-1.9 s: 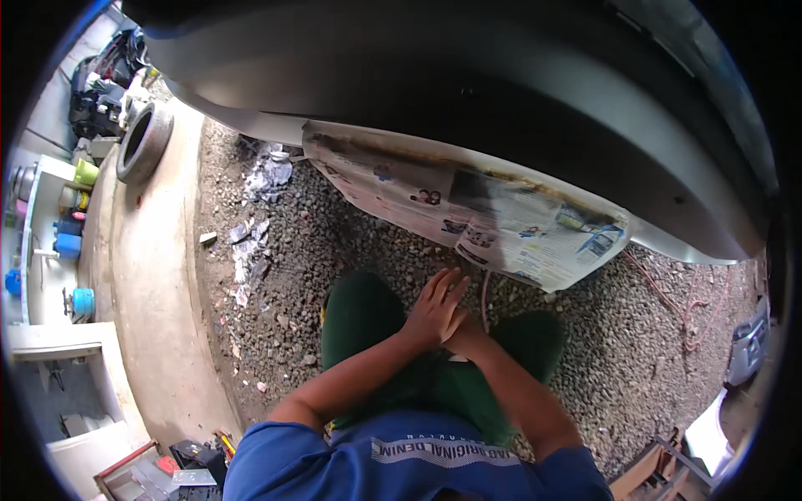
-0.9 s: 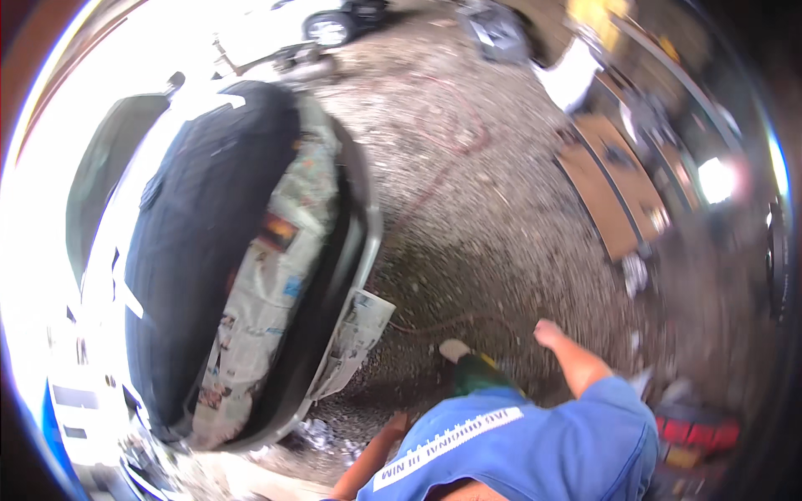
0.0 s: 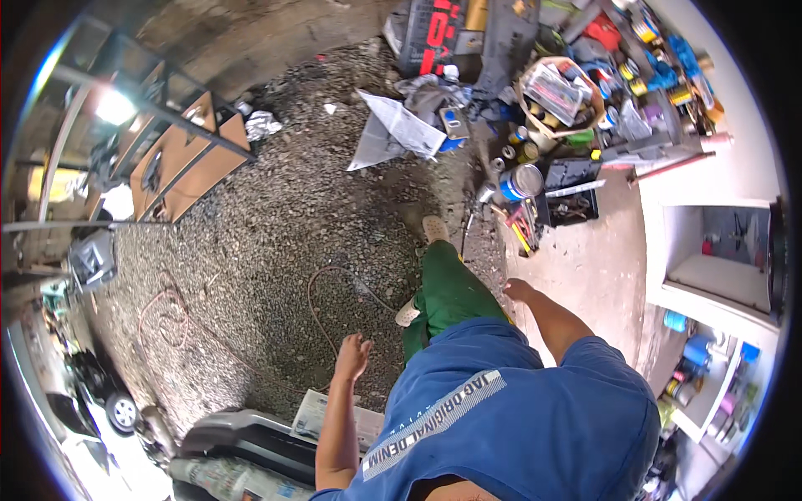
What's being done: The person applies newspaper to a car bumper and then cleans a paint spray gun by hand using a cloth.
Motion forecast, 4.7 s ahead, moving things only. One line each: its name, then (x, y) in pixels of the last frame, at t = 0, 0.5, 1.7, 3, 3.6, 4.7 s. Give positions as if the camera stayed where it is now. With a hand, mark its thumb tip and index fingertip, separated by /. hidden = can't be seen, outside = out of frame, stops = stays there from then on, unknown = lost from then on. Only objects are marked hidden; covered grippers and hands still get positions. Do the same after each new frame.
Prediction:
metal paint spray gun with cup: (484, 198) (484, 198) (483, 188) (322, 354) (329, 417) (355, 368)
round metal cup lid: hidden hidden (490, 177) (288, 369) (301, 423) (330, 378)
reddish air hose: (311, 288) (311, 288) (326, 234) (329, 406) (326, 400) (335, 361)
left hand: (369, 345)/(360, 337) (465, 274)/(454, 262) (490, 251)/(479, 244) (462, 371)/(462, 371) (369, 403)/(365, 400) (392, 367)/(388, 360)
right hand: (501, 293)/(504, 290) (479, 250)/(483, 255) (487, 215)/(479, 209) (352, 374)/(348, 370) (350, 422)/(349, 419) (372, 382)/(371, 376)

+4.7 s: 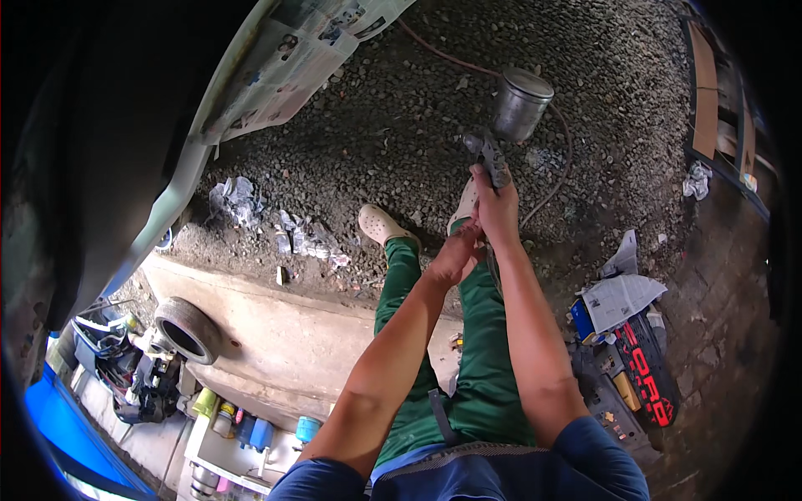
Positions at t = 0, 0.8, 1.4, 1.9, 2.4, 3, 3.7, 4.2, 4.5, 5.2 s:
metal paint spray gun with cup: (504, 135) (554, 150) (545, 147) (542, 140) (343, 40) (290, 30) (296, 35) (281, 64) (267, 67) outside
round metal cup lid: (528, 84) (583, 112) (569, 106) (570, 100) hidden hidden hidden hidden hidden hidden
reddish air hose: (564, 132) (589, 159) (590, 148) (589, 144) (584, 132) (559, 142) (559, 136) (561, 134) (559, 131) (563, 124)
left hand: (482, 220)/(491, 212) (513, 230)/(521, 227) (519, 227)/(525, 224) (452, 288)/(448, 276) (394, 329)/(376, 309) (381, 325)/(368, 308) (382, 323)/(370, 305) (383, 327)/(373, 310) (383, 326)/(370, 309) (385, 321)/(372, 299)
right hand: (476, 168)/(479, 163) (526, 173)/(524, 174) (520, 171)/(523, 176) (514, 172)/(521, 166) (303, 95)/(327, 81) (246, 78)/(276, 70) (259, 81)/(293, 68) (250, 121)/(274, 114) (237, 131)/(266, 119) (294, 31)/(329, 23)

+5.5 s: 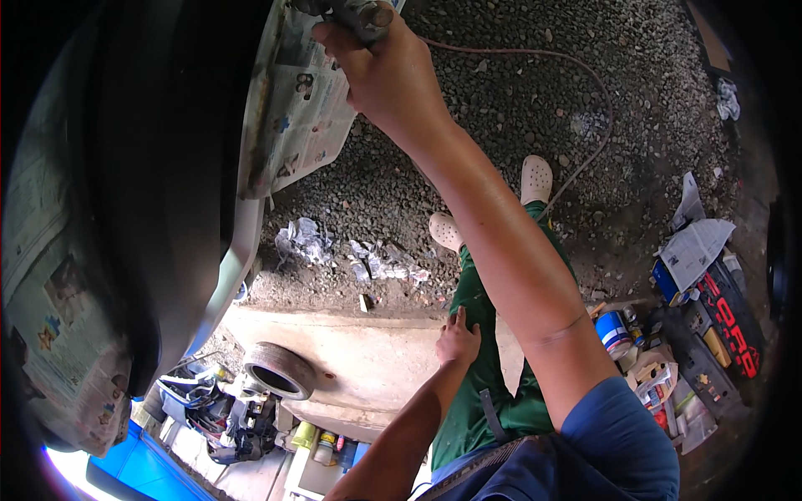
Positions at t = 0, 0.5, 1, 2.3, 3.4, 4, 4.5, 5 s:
metal paint spray gun with cup: (353, 13) outside (359, 2) (728, 224) hidden hidden hidden hidden
paint-stained newspaper sheet: (301, 106) (301, 106) (301, 106) (301, 106) outside hidden hidden hidden
reddish air hose: (599, 81) (600, 71) (594, 65) (635, 83) (734, 111) hidden hidden hidden
left hand: (477, 327)/(460, 307) (478, 325)/(461, 306) (480, 323)/(462, 305) (320, 218)/(317, 213) (577, 169)/(554, 178) (740, 199)/(726, 120) unknown
right hand: (328, 25)/(348, 32) outside (328, 10)/(353, 7) (688, 278)/(690, 243) (763, 300)/(760, 263) unknown

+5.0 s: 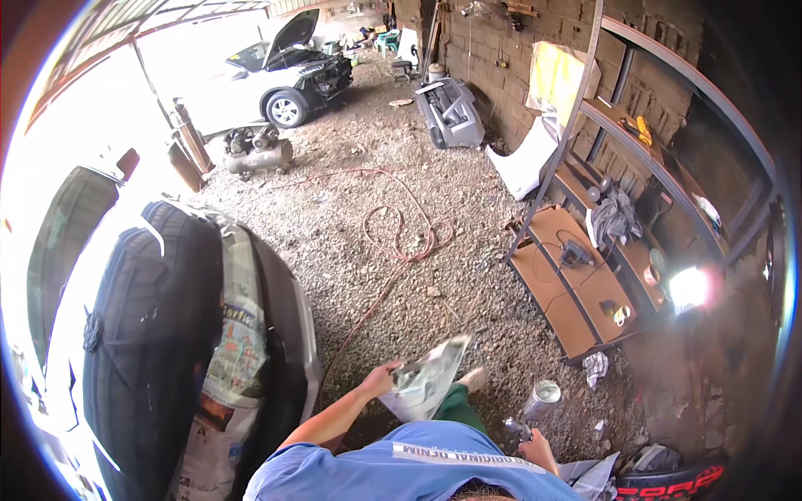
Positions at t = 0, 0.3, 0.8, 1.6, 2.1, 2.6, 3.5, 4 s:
metal paint spray gun with cup: (530, 415) (551, 361) (565, 317) (583, 345) (569, 419) (556, 484) outside outside
round metal cup lid: (546, 392) (564, 340) (573, 302) (599, 350) (586, 442) outside outside outside
paint-stained newspaper sheet: (425, 380) (442, 348) (468, 287) (495, 302) (477, 326) (482, 302) (583, 415) (613, 451)
reddish air hose: (351, 336) (389, 301) (421, 247) (429, 249) (458, 240) (548, 430) (569, 481) outside
left hand: (393, 378)/(403, 364) (440, 370)/(437, 358) (428, 291)/(428, 292) (466, 285)/(467, 296) (485, 303)/(486, 308) (500, 326)/(495, 332) (602, 422)/(602, 420) (638, 466)/(629, 460)
right hand: (522, 446)/(528, 438) (545, 391)/(551, 380) (563, 345)/(566, 340) (557, 353)/(565, 353) (548, 407)/(551, 412) (547, 463)/(547, 471) outside outside

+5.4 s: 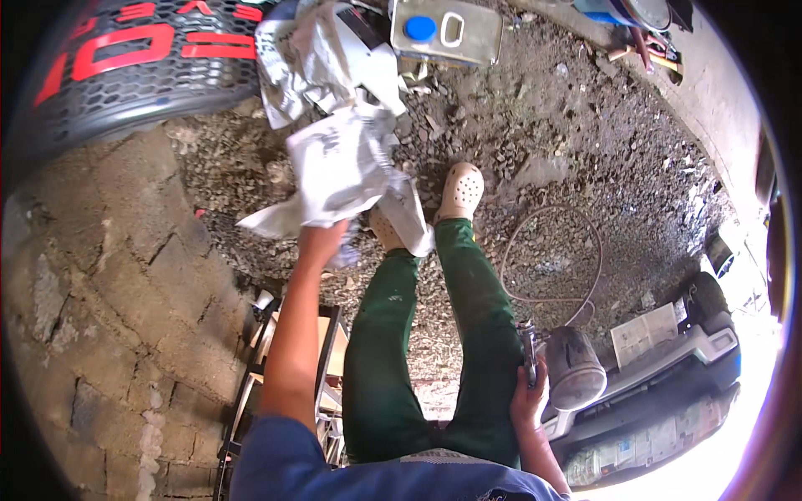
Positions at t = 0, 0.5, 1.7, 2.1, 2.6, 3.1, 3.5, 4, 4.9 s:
metal paint spray gun with cup: (555, 361) (576, 353) outside outside outside outside outside outside outside
round metal cup lid: (578, 387) (603, 380) outside hidden hidden hidden outside outside hidden
folded white newspaper sheet: (341, 169) (229, 41) (279, 47) stops
reddish air hose: (558, 209) (569, 198) outside outside (565, 500) (542, 500) outside outside (651, 468)
left hand: (348, 219)/(332, 202) (267, 30)/(243, 25) outside/(561, 500) outside outside outside outside outside outside/(626, 496)
right hand: (521, 372)/(536, 358) (537, 361)/(551, 346) outside unknown

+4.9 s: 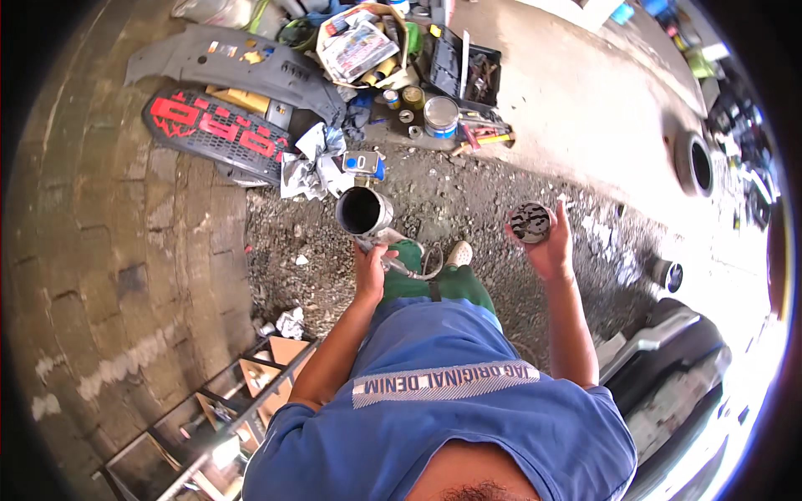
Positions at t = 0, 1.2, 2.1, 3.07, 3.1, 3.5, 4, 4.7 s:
metal paint spray gun with cup: (365, 223) (383, 232) (404, 322) (224, 268) (225, 269) (221, 265) (225, 270) (233, 282)
round metal cup lid: (530, 223) hidden (434, 115) stops
reddish air hose: (432, 269) (451, 195) (449, 249) (291, 285) (290, 286) (277, 287) (280, 295) (293, 309)
left hand: (381, 248)/(373, 234) (414, 233)/(400, 234) (418, 319)/(411, 325) (239, 275)/(244, 274) (238, 276)/(242, 276) (233, 272)/(237, 274) (237, 278)/(240, 279) (245, 291)/(247, 292)
right hand: (562, 204)/(532, 205) (463, 112)/(462, 119) (500, 172)/(507, 171) (472, 177)/(476, 181) (465, 190)/(469, 195) (437, 210)/(442, 215) (430, 202)/(435, 202) (420, 204)/(424, 205)

